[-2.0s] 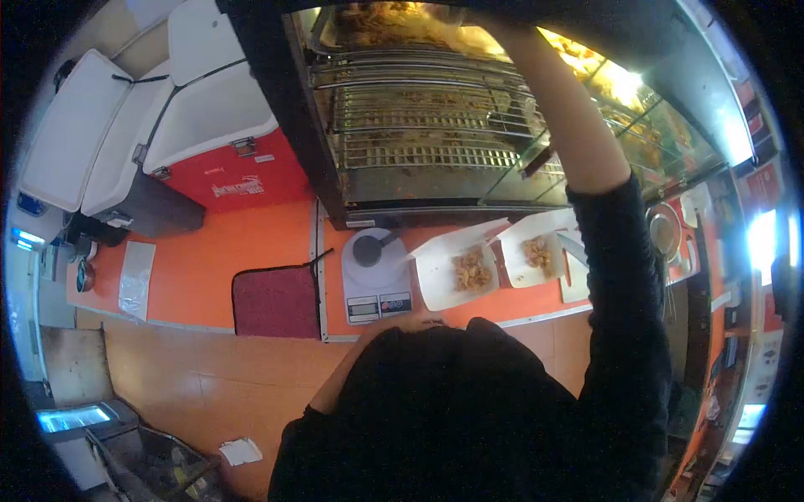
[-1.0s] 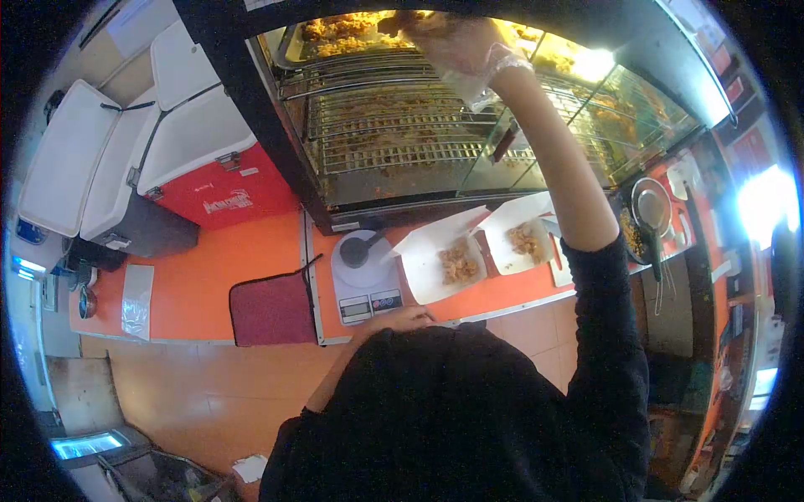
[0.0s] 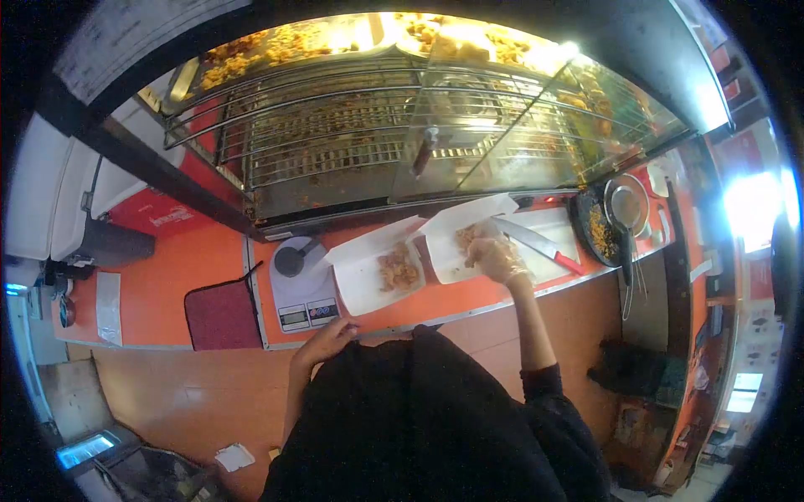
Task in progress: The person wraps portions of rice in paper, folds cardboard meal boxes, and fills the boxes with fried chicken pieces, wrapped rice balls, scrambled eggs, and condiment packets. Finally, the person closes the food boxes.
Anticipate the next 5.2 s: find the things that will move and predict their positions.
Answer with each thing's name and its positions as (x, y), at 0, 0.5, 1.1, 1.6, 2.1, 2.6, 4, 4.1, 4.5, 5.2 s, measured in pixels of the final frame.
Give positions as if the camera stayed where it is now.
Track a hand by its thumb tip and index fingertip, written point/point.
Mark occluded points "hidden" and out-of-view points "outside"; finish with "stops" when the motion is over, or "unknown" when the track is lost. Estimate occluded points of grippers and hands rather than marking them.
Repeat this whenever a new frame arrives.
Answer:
white cardboard meal box: (462, 243) (462, 243) (462, 243) (462, 243) (462, 243) (462, 243) (462, 243) (462, 243) (453, 240) (513, 289)
sliding glass door with handle: (425, 151) (425, 151) (425, 151) (425, 151) (425, 151) hidden (418, 143) (413, 143) (286, 173) hidden
left hand: (354, 331)/(357, 327) (356, 336)/(360, 332) (350, 331)/(353, 324) (349, 293)/(331, 279) (363, 266)/(353, 282) (346, 301)/(315, 294) (415, 177)/(434, 163) (413, 171)/(428, 162) (298, 184)/(297, 170) (341, 280)/(330, 263)
right hand: (478, 258)/(474, 259) (501, 250)/(493, 244) (402, 271)/(394, 259) (504, 246)/(503, 245) (513, 241)/(510, 239) (316, 118)/(292, 80) (491, 246)/(496, 237) (504, 230)/(508, 226) (480, 231)/(479, 226) (535, 295)/(535, 293)

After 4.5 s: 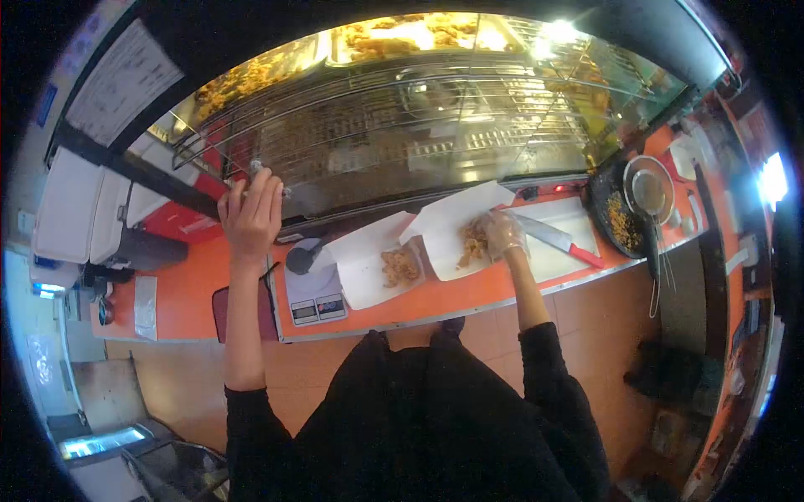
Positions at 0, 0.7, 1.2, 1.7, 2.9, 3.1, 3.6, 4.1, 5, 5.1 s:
white cardboard meal box: (378, 266) (377, 262) (527, 271) (688, 214) (679, 164) (675, 154) (677, 162) stops
white cardboard meal box: (459, 236) (516, 284) (602, 353) (676, 344) (714, 209) (708, 187) (673, 162) (684, 160) stops
paper-wrapped rice ball: hidden hidden (673, 217) (673, 217) (673, 217) (673, 217) (673, 217) (671, 207) (652, 174) (658, 172)
paper-wrapped rice ball: hidden hidden (687, 224) (687, 224) (687, 224) (687, 224) (687, 224) (686, 221) (673, 169) (673, 168)
left hand: (277, 189)/(274, 178) (346, 277)/(336, 261) (458, 277)/(460, 249) (668, 205)/(665, 187) (659, 163)/(656, 153) (653, 150)/(652, 141) (658, 172)/(649, 164) (674, 207)/(664, 200) (653, 184)/(645, 167) (659, 182)/(650, 165)
right hand: (485, 226)/(486, 221) (541, 290)/(543, 288) (619, 362)/(616, 360) (683, 348)/(679, 347) (721, 207)/(717, 208) (716, 183)/(712, 183) (682, 155)/(679, 153) (689, 220)/(682, 213) (669, 169)/(668, 157) (670, 170)/(668, 158)

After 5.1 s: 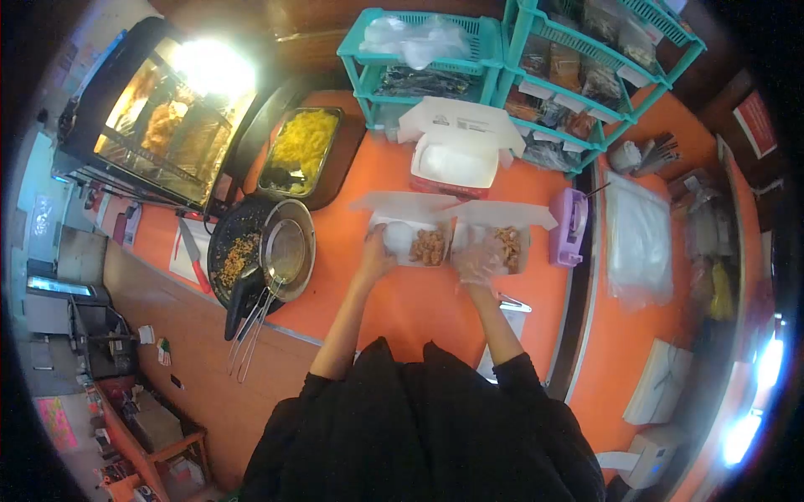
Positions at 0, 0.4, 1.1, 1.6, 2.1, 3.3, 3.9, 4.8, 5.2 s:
paper-wrapped rice ball: (472, 247) (473, 251) (468, 256) (468, 256) (473, 246) (491, 251) stops
left hand: (391, 255)/(383, 223) (413, 245)/(395, 217) (407, 237)/(390, 218) (404, 241)/(396, 224) (462, 278)/(458, 266) (458, 273)/(456, 271) (449, 281)/(457, 262) (378, 253)/(378, 240) (383, 248)/(389, 223)
right hand: (456, 247)/(472, 226) (463, 243)/(482, 231) (491, 236)/(501, 229) (494, 242)/(499, 236) (464, 257)/(461, 240) (510, 272)/(511, 246) (493, 247)/(490, 232) (416, 238)/(417, 229) (415, 239)/(413, 226)

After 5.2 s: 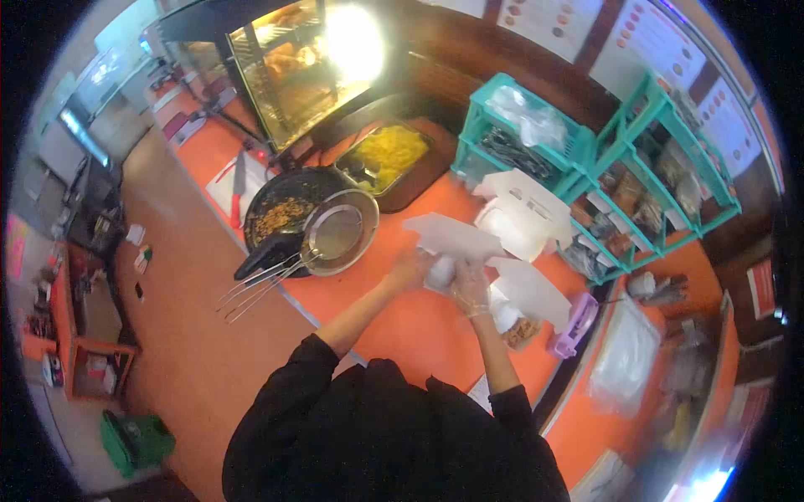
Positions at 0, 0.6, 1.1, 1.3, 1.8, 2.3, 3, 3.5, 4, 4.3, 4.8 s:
paper-wrapped rice ball: (441, 272) (436, 265) (432, 259) stops
dark translucent food cover lid: (394, 161) (394, 161) (385, 149) (385, 109) (416, 73) (430, 73) stops
small metal scoop with black handle: (359, 172) (359, 172) (359, 172) (359, 172) (353, 166) (364, 169) (361, 165) (354, 163) (409, 202) (437, 262) (422, 258)
left hand: (421, 273)/(437, 254) (326, 177)/(324, 186) (341, 164)/(346, 173) (345, 112)/(347, 120) (383, 42)/(377, 53) (408, 28)/(403, 45) (319, 150)/(320, 154) (287, 184)/(290, 185) (301, 199)/(306, 202) (319, 211)/(324, 213) (322, 231)/(326, 232)
right hand: (455, 277)/(459, 266) (411, 263)/(417, 256) (401, 213)/(402, 204) (391, 178)/(393, 171) (356, 167)/(346, 157) (360, 163)/(364, 145) (349, 173)/(354, 172) (361, 160)/(360, 165) (417, 202)/(418, 217) (430, 268)/(438, 268) (430, 264)/(434, 254)

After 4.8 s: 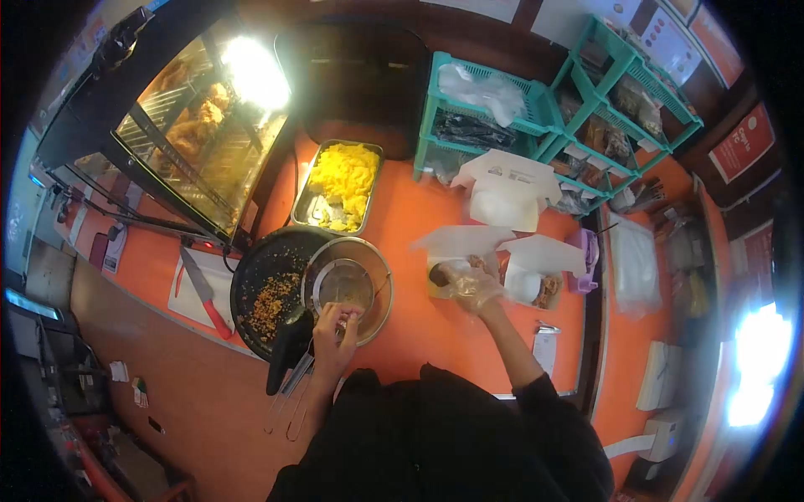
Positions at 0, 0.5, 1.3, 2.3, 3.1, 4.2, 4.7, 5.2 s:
small metal scoop with black handle: (440, 275) (348, 201) (346, 214) (343, 214) (355, 194) (514, 278) (459, 212) (339, 210)
left hand: (353, 314)/(357, 312) (322, 314)/(326, 307) (315, 314)/(318, 306) (323, 306)/(325, 300) (325, 303)/(328, 298) (439, 339)/(442, 332) (423, 352)/(429, 344) (397, 350)/(399, 341)
right hand: (456, 281)/(451, 268) (359, 207)/(358, 191) (343, 226)/(353, 209) (347, 232)/(351, 224) (363, 183)/(368, 189) (527, 284)/(528, 272) (482, 228)/(482, 219) (385, 223)/(389, 217)

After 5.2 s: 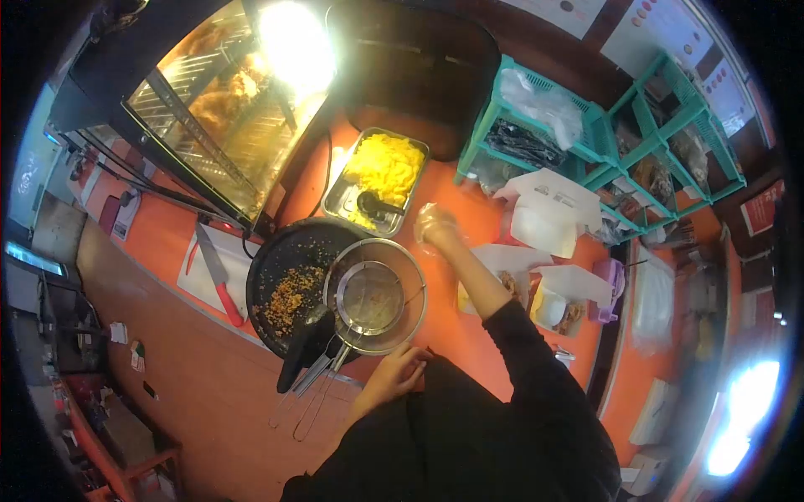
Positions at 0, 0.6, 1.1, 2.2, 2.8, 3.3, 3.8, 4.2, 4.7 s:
dark translucent food cover lid: (412, 75) (412, 75) (412, 75) (412, 75) (405, 70) (390, 174) stops
dark condiment packets: hidden hidden hidden hidden hidden (619, 235) (619, 235) (609, 229) (603, 232)
left hand: (423, 367)/(426, 358) (429, 374)/(432, 364) (486, 382)/(497, 355) (319, 326)/(322, 287) (268, 302)/(264, 292) (304, 224)/(331, 224) (315, 200)/(324, 203) (351, 269)/(340, 254) (523, 348)/(523, 340)
right hand: (422, 227)/(426, 221) (461, 223)/(464, 223) (478, 264)/(484, 251) (329, 314)/(317, 278) (446, 41)/(456, 10) (372, 266)/(358, 247) (613, 244)/(616, 247) (595, 233)/(600, 224) (590, 230)/(591, 220)

